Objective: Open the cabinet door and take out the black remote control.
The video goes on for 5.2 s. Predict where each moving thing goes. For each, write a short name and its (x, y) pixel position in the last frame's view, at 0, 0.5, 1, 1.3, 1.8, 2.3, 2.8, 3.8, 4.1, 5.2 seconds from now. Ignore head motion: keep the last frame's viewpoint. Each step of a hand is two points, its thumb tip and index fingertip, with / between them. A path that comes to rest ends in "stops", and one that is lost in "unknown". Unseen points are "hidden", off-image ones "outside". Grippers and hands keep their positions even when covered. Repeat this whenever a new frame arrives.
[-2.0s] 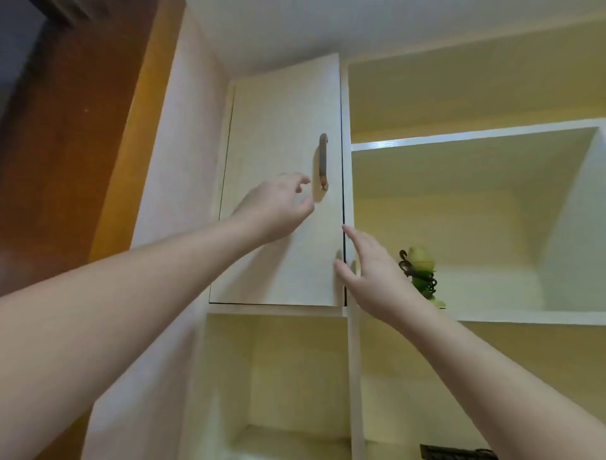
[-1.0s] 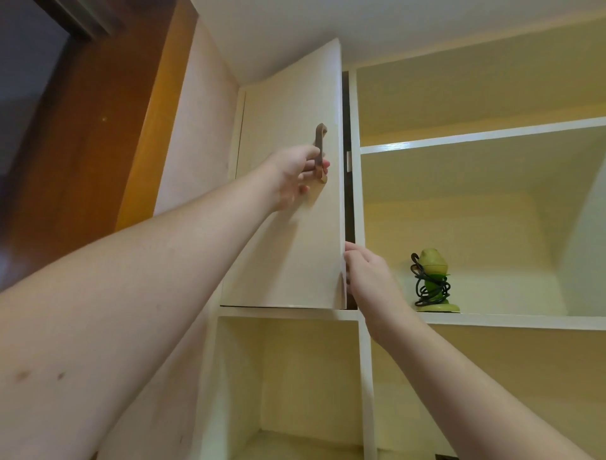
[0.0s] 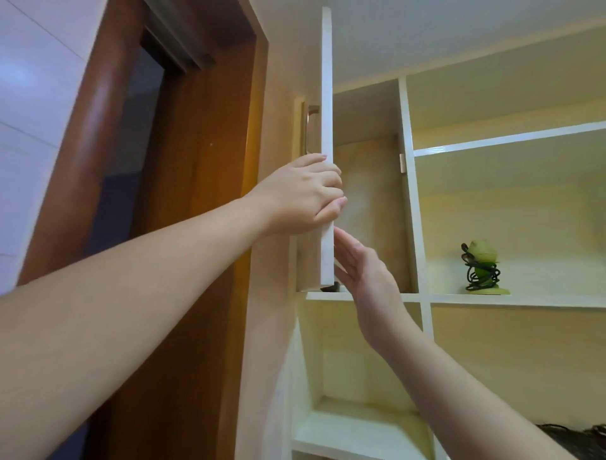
pale wooden cabinet door with handle: (317, 171) (287, 165) (280, 164) (284, 157) (283, 174) stops
black remote control: (330, 287) (330, 287) (330, 287) (330, 287) (330, 287) (330, 287) (333, 287) (338, 288) (342, 288) (339, 270)
left hand: (341, 195)/(331, 203) (281, 216)/(282, 206) (262, 230)/(260, 210) (322, 281)/(311, 256) (347, 288)/(336, 279) (341, 283)/(335, 272) (346, 282)/(339, 274) (339, 282)/(338, 281) (340, 281)/(337, 283) (332, 262)/(320, 264)
right hand: (352, 244)/(321, 229) (280, 262)/(276, 238) (267, 287)/(266, 260) (349, 298)/(340, 268) (388, 292)/(371, 264) (376, 279)/(359, 261) (369, 275)/(354, 256) (368, 280)/(344, 281) (368, 283)/(355, 285) (376, 272)/(362, 257)

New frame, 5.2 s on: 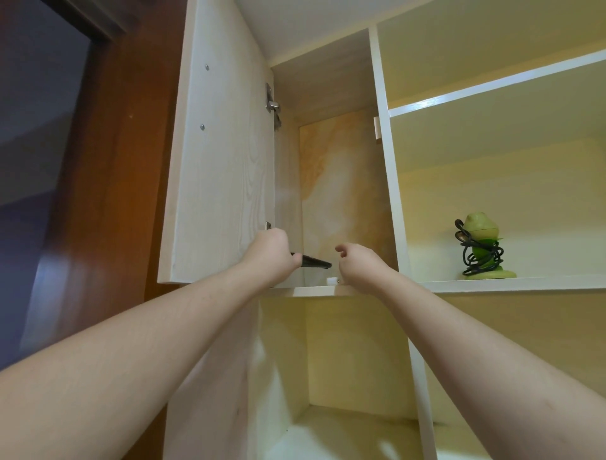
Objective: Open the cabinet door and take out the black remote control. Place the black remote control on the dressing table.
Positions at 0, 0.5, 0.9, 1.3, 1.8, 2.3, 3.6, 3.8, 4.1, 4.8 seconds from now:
black remote control: (308, 261) (306, 253) (315, 238) (320, 235) (360, 246) (523, 334) hidden hidden hidden hidden
left hand: (296, 252)/(283, 255) (289, 243)/(280, 229) (298, 234)/(288, 215) (300, 242)/(290, 215) (310, 266)/(305, 221) (460, 381)/(428, 308) unknown
right hand: (351, 260)/(337, 244) (348, 261)/(335, 245) (366, 232)/(351, 224) (368, 223)/(356, 221) (431, 226)/(414, 217) outside unknown

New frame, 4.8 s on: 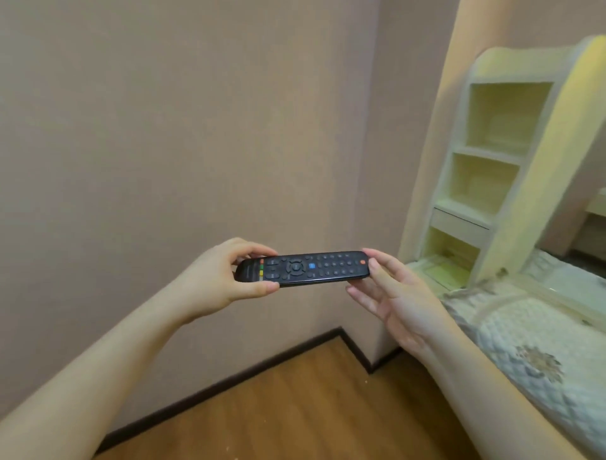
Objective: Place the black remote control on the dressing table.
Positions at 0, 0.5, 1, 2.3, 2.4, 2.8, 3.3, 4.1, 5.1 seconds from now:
black remote control: (302, 268) (391, 271) (373, 256) (500, 280) (505, 282) (512, 287) (524, 288) (544, 312) (542, 320)
left hand: (279, 287)/(280, 258) (372, 279)/(375, 257) (355, 258)/(360, 243) (474, 273)/(487, 261) (481, 276)/(494, 263) (486, 279)/(500, 271) (498, 278)/(513, 273) (521, 294)/(521, 293) (516, 298)/(515, 298)
right hand: (368, 261)/(358, 251) (446, 274)/(438, 264) (413, 259)/(410, 253) (545, 294)/(543, 289) (550, 296)/(548, 291) (552, 300)/(551, 295) (563, 302)/(563, 297) (585, 332)/(580, 329) (579, 336)/(582, 339)

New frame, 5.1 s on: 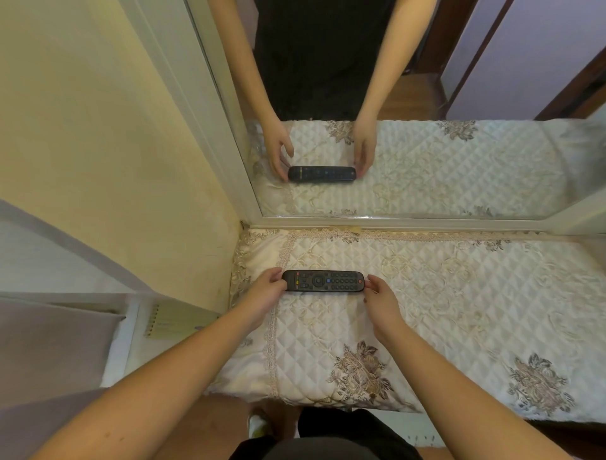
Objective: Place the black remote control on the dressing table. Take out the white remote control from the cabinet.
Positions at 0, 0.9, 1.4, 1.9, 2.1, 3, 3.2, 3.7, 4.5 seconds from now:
left hand: (285, 286)/(282, 271) (283, 286)/(282, 273) (281, 288)/(276, 276) (275, 328)/(261, 296) (256, 352)/(239, 324) outside outside outside unknown
right hand: (368, 287)/(368, 275) (369, 289)/(369, 277) (364, 285)/(366, 275) (323, 296)/(327, 276) (299, 320)/(303, 291) outside outside outside unknown

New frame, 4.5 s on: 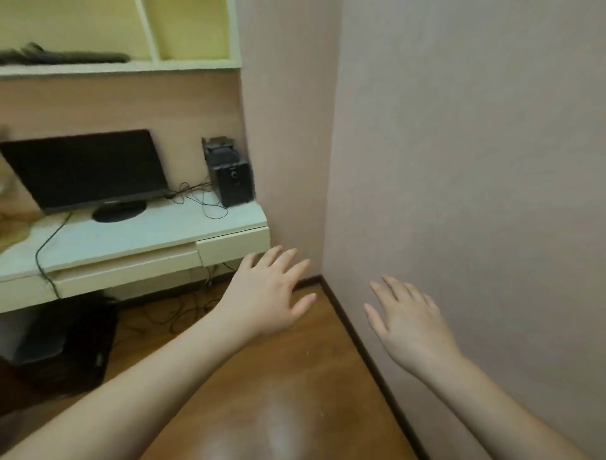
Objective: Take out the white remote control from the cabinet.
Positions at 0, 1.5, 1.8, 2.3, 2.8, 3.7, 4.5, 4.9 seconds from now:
left hand: (317, 290)/(311, 252) outside outside outside outside outside outside outside
right hand: (364, 303)/(369, 277) outside outside outside outside outside outside outside

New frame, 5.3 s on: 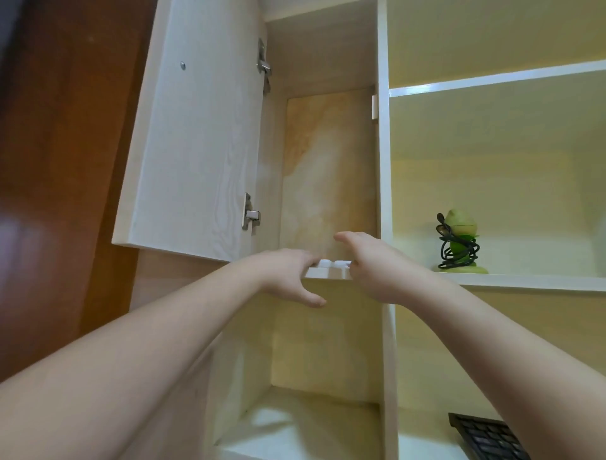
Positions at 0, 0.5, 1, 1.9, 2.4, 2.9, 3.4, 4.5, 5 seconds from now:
white remote control with orange face: (322, 263) (322, 263) (322, 263) (306, 263) (306, 263) (307, 242) (306, 229) (450, 291) outside
left hand: (328, 304)/(318, 262) (303, 256)/(293, 263) (309, 254)/(294, 255) (297, 245)/(276, 257) (294, 257)/(274, 254) (296, 243)/(276, 237) (296, 234)/(279, 212) (435, 316)/(414, 284) unknown
right hand: (358, 258)/(336, 228) (343, 249)/(315, 229) (337, 246)/(315, 235) (313, 241)/(315, 250) (311, 237)/(309, 244) (323, 217)/(321, 225) (345, 202)/(332, 212) (540, 278)/(518, 288) unknown

